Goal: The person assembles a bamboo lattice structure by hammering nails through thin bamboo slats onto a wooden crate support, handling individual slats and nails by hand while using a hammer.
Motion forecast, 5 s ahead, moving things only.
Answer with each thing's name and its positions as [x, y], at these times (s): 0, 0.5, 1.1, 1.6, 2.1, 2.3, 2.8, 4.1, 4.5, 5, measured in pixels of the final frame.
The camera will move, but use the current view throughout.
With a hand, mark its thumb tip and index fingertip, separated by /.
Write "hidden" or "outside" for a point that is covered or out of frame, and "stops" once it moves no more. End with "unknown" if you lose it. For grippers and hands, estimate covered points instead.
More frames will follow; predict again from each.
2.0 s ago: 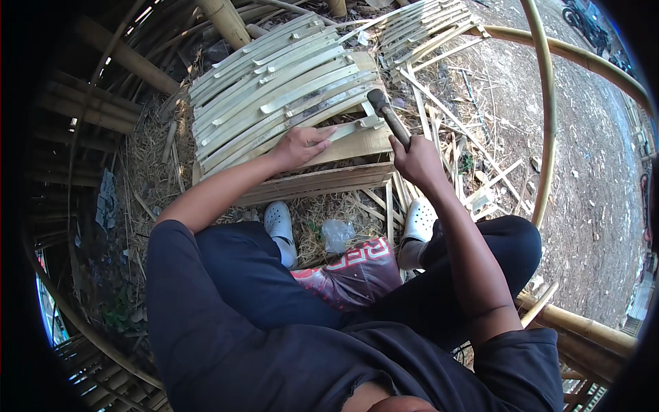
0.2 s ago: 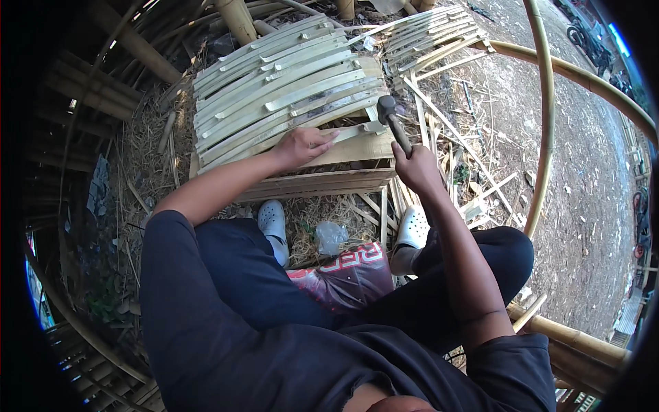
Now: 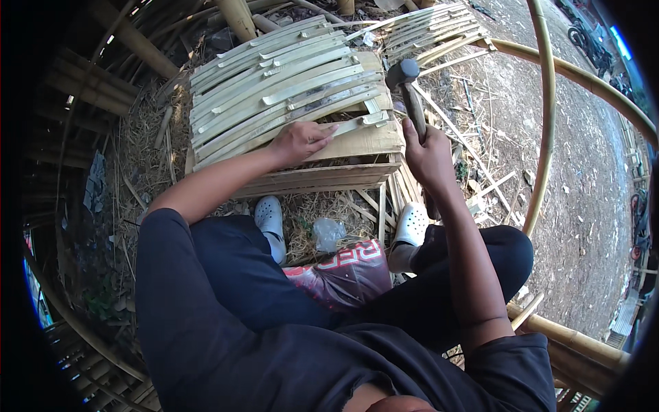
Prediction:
hammer with wooden handle: [415, 111] [423, 113] [444, 103] [436, 105] [417, 123] [414, 122] [399, 124] [400, 124] [402, 128] [415, 121]
long thin bamboo slat: [309, 136] [323, 131] [339, 136] [339, 136] [311, 154] [303, 155] [290, 160] [285, 154] [284, 158] [280, 159]
left hand: [329, 143]/[340, 130] [333, 139]/[335, 124] [371, 132]/[365, 118] [372, 130]/[367, 125] [376, 130]/[374, 121] [376, 128]/[373, 121] [377, 129]/[373, 124] [357, 124]/[346, 122] stops
right hand: [402, 126]/[413, 151] [417, 123]/[423, 152] [435, 108]/[433, 141] [428, 113]/[428, 144] [410, 130]/[419, 162] [407, 128]/[415, 160] [393, 135]/[403, 153] [394, 134]/[409, 154] [396, 139]/[407, 156] [400, 135]/[409, 155]

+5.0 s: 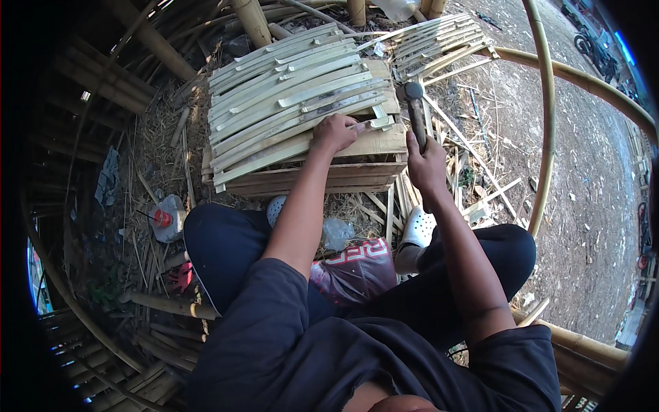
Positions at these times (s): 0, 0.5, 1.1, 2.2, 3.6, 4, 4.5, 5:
hammer with wooden handle: [418, 124] [404, 134] [419, 116] [417, 108] [408, 127] [411, 119] [410, 128] [406, 126]
right hand: [405, 136]/[413, 156] [400, 139]/[410, 157] [405, 127]/[413, 151] [407, 119]/[413, 147] [405, 127]/[416, 150] [407, 120]/[419, 141] [406, 131]/[414, 156] [401, 135]/[412, 155]

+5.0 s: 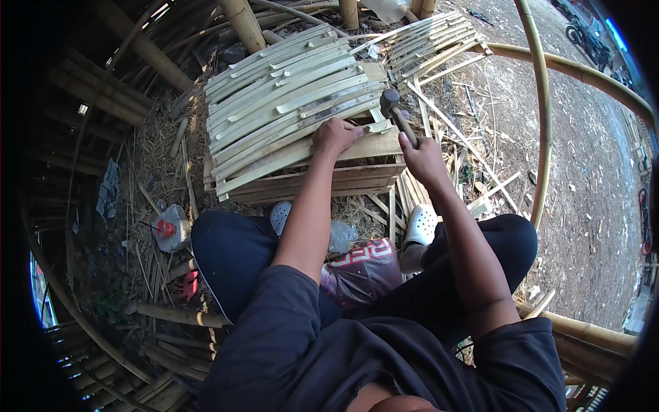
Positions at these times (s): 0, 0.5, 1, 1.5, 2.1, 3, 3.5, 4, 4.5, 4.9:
hammer with wooden handle: [405, 127] [428, 118] [424, 116] [407, 138] [411, 117] [409, 129] [414, 124] [451, 97] [462, 83] [456, 84]
long thin bamboo slat: [295, 157] [296, 155] [297, 155] [297, 154] [295, 157] [294, 156] [297, 162] [312, 155] stops
left hand: [363, 130]/[355, 130] [363, 130]/[355, 131] [364, 131]/[356, 132] [366, 129]/[357, 131] [361, 131]/[353, 132] [361, 131]/[353, 133] [361, 136]/[355, 131] [361, 120]/[382, 115] [371, 119]/[375, 119] [377, 114]/[385, 108]
right hand: [400, 136]/[411, 155] [415, 128]/[421, 149] [411, 128]/[418, 150] [405, 139]/[415, 156] [405, 128]/[415, 147] [404, 136]/[414, 163] [408, 132]/[416, 161] [435, 104]/[441, 134] [434, 84]/[437, 121] [432, 91]/[430, 124]

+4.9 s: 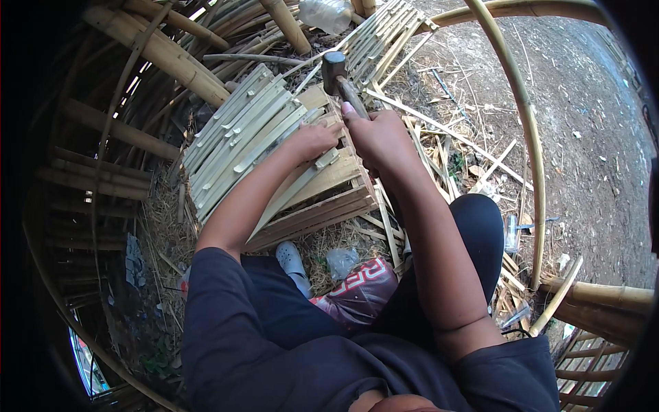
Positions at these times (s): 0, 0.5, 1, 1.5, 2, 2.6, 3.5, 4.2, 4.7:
hammer with wooden handle: [352, 99] [303, 136] [314, 169] [299, 245] [329, 296] [339, 297] [317, 305] stops
long thin bamboo slat: [290, 193] [290, 193] [290, 193] [290, 193] [293, 204] [285, 196] [283, 194] [266, 189] [265, 182]
left hand: [331, 141]/[339, 130] [232, 170]/[232, 140] [245, 243]/[235, 222] [216, 236]/[225, 237] [218, 235]/[229, 244] [231, 257]/[215, 239] [217, 232]/[225, 238] [184, 222]/[192, 227] [171, 217]/[179, 220]
right hand: [345, 110]/[363, 143] [325, 131]/[353, 154] [346, 155]/[368, 175] [339, 227]/[362, 222] [358, 292]/[367, 281] [369, 293]/[374, 287] [317, 189]/[323, 159] [330, 134]/[346, 119] [332, 131]/[353, 135]

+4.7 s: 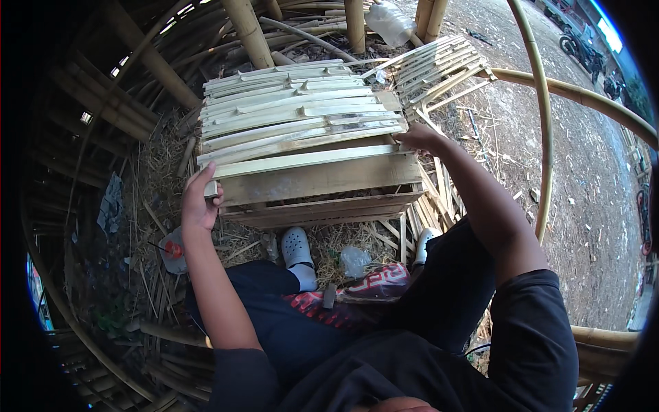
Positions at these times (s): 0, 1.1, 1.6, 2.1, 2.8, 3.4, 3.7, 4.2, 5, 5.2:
bamboo slat lattice panel: [299, 111] [293, 131] [293, 136] [306, 129] [311, 125] [287, 124] [288, 135] [291, 142] stops
long thin bamboo slat: [307, 159] [315, 174] [322, 183] [326, 170] [322, 170] [310, 176] [315, 181] [317, 189] [308, 196] [316, 191]
left hand: [209, 159]/[213, 165] [212, 209]/[219, 214] [235, 223]/[238, 230] [225, 209]/[234, 207] [220, 199]/[227, 195] [220, 215]/[224, 207] [227, 224]/[231, 219] [243, 244]/[229, 247] [358, 169]/[364, 147] [364, 168]/[370, 144]
right hand: [395, 134]/[409, 144] [386, 133]/[393, 137] [383, 137]/[393, 136] [399, 130]/[404, 133] [408, 132]/[409, 140] [384, 128]/[387, 132] [381, 133]/[387, 134] [382, 135]/[394, 128] [368, 175]/[381, 176] [393, 258]/[400, 252]

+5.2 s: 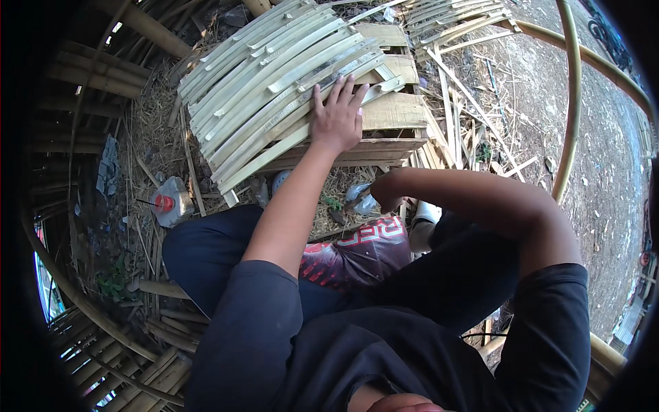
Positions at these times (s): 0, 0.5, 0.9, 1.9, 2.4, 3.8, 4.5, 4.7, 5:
hammer with wooden handle: [358, 200] [360, 197] [349, 204] [422, 123] [431, 109] [420, 116] [432, 95] [424, 112] [439, 84]
right hand: [387, 214]/[396, 207] [363, 194]/[364, 189] [357, 200]/[360, 202] [451, 156]/[461, 163] [430, 136]/[442, 152] [426, 126]/[438, 163] [434, 107]/[442, 142] [426, 119]/[435, 156] [441, 104]/[440, 141]

